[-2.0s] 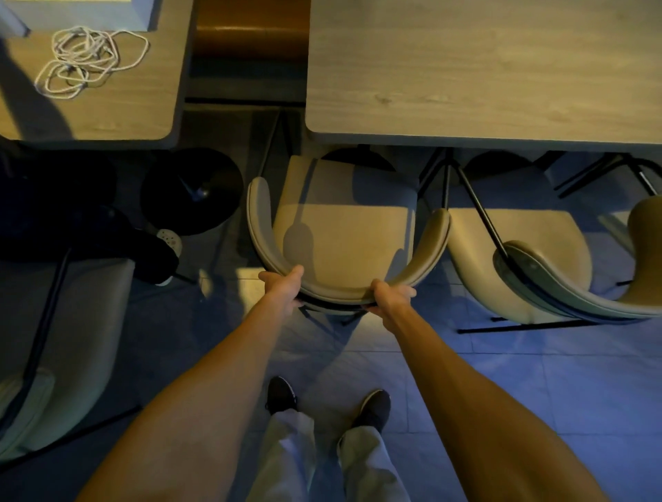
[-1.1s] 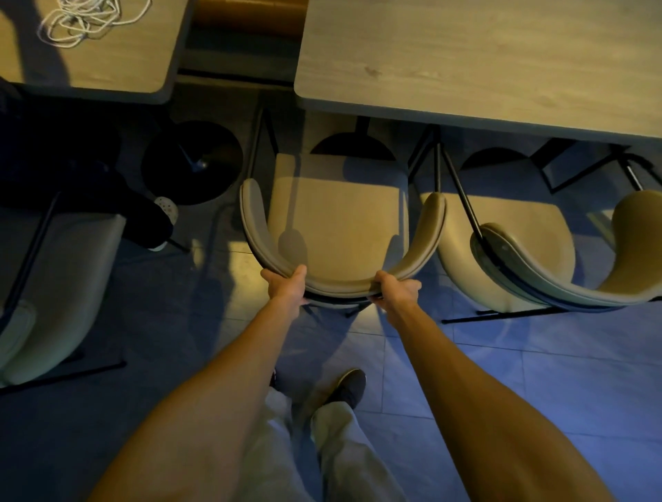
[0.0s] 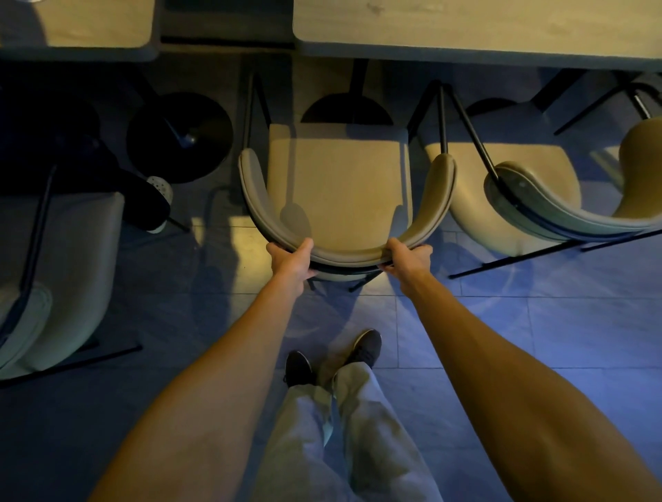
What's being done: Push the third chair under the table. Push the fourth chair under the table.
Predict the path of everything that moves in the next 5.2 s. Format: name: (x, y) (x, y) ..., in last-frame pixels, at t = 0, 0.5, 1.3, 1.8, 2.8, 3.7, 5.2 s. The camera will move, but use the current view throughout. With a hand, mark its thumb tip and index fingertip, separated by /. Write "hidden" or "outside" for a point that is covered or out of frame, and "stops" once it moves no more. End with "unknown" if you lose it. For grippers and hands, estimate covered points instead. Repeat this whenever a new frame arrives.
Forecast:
beige padded chair with black frame: (522, 186) (522, 186) (522, 186) (522, 186) (515, 187) (508, 198) (511, 218)
left hand: (311, 245)/(285, 244) (309, 248)/(283, 246) (317, 208)/(304, 202) (473, 210)/(465, 204) (581, 194)/(532, 199) (571, 224)/(529, 207) (556, 238)/(512, 217)
right hand: (388, 243)/(407, 247) (385, 246)/(406, 248) (456, 228)/(474, 227) (581, 229)/(577, 232) (661, 210)/outside (644, 232)/outside (625, 263)/(629, 264)

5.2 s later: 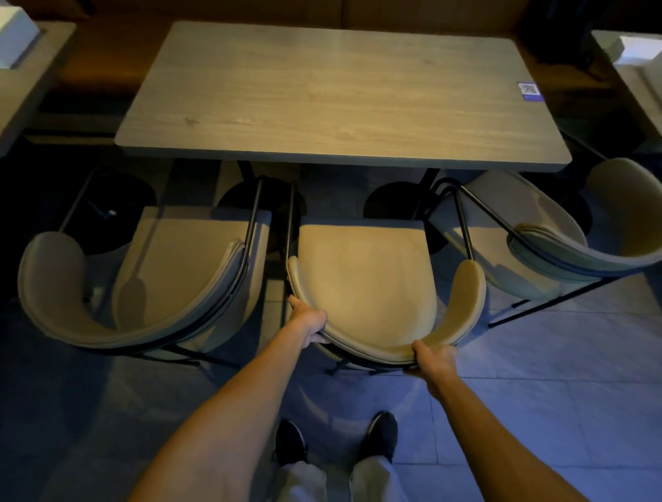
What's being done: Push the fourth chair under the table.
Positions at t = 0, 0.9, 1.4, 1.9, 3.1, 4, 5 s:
beige padded chair with black frame: (548, 233) (548, 233) (548, 233) (548, 233) (548, 233) (548, 233) (556, 221)
left hand: (323, 318)/(295, 297) (346, 320)/(317, 328) (365, 334)/(345, 341) (365, 332)/(349, 336) (357, 342)/(336, 347) (583, 304)/(591, 318) (617, 251)/(582, 277)
right hand: (410, 345)/(426, 346) (412, 343)/(424, 344) (420, 334)/(426, 337) (419, 331)/(425, 337) (421, 335)/(423, 337) outside outside

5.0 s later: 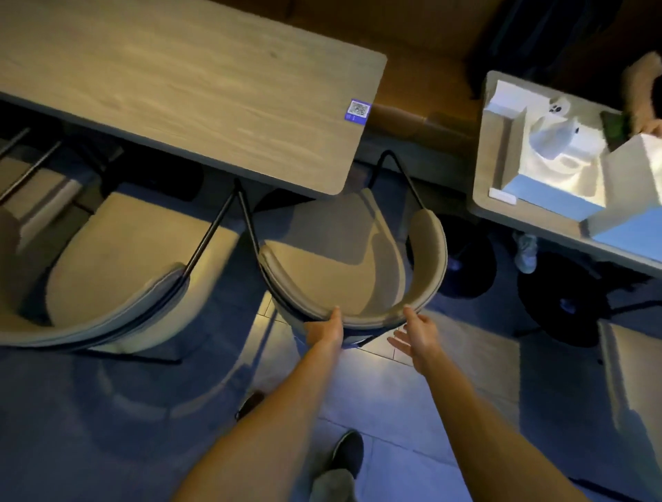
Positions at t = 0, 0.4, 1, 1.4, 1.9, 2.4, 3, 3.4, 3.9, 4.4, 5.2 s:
beige padded chair with black frame: (346, 259) (346, 264) (350, 287) (337, 313) (321, 329) (317, 342) (318, 344) (318, 347) (309, 352) (309, 356) (313, 362)
left hand: (338, 305)/(315, 324) (345, 313)/(312, 323) (331, 340)/(293, 349) (300, 366)/(270, 363) (274, 376)/(250, 368) (265, 389)/(242, 378) (262, 389)/(219, 368) (258, 391)/(215, 366) (256, 388)/(212, 359) (257, 393)/(215, 364) (265, 393)/(223, 362)
right hand: (404, 308)/(405, 317) (399, 299)/(402, 306) (392, 344)/(398, 349) (362, 388)/(363, 390) (332, 408)/(337, 411) (324, 426)/(329, 429) (331, 420)/(334, 422) (334, 417)/(334, 419) (330, 417)/(333, 419) (330, 425)/(332, 429) (337, 426)/(339, 429)

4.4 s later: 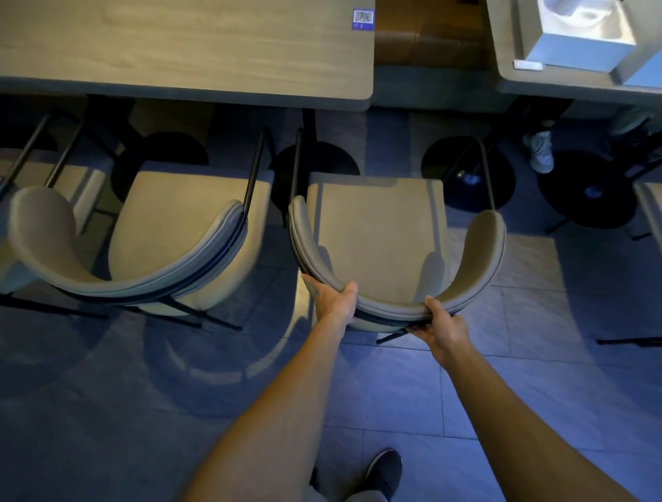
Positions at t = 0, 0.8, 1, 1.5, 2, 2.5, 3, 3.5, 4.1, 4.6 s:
beige padded chair with black frame: (165, 238) (165, 238) (165, 238) (165, 238) (165, 238) (162, 237) (157, 236) (150, 234) (143, 230) (96, 231)
beige padded chair with black frame: (386, 248) (392, 250) (393, 252) (390, 255) (383, 258) (384, 249) (389, 252) (397, 254) (404, 255) (409, 255)
left hand: (350, 287)/(301, 277) (357, 285)/(308, 273) (361, 284)/(310, 276) (364, 282)/(313, 279) (252, 264)/(242, 259) (201, 263)/(191, 246) (206, 252)/(198, 256) (207, 253)/(200, 254) (198, 258)/(190, 259) (95, 269)/(89, 259)
right hand: (424, 300)/(424, 307) (430, 300)/(431, 305) (432, 299)/(433, 306) (434, 299)/(435, 303) (402, 298)/(420, 317) (305, 266)/(323, 260) (316, 260)/(333, 252) (313, 257)/(322, 252) (312, 260)/(320, 256) (211, 258)/(242, 237)

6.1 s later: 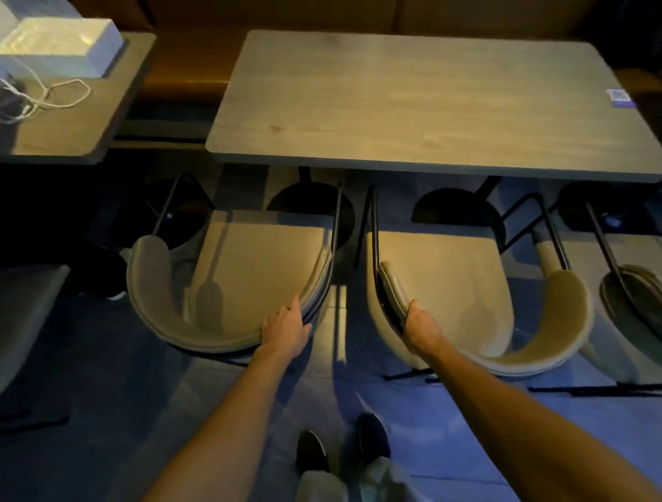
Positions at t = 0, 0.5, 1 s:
left hand: (310, 322)/(295, 294) (312, 303)/(302, 290) (313, 303)/(302, 290)

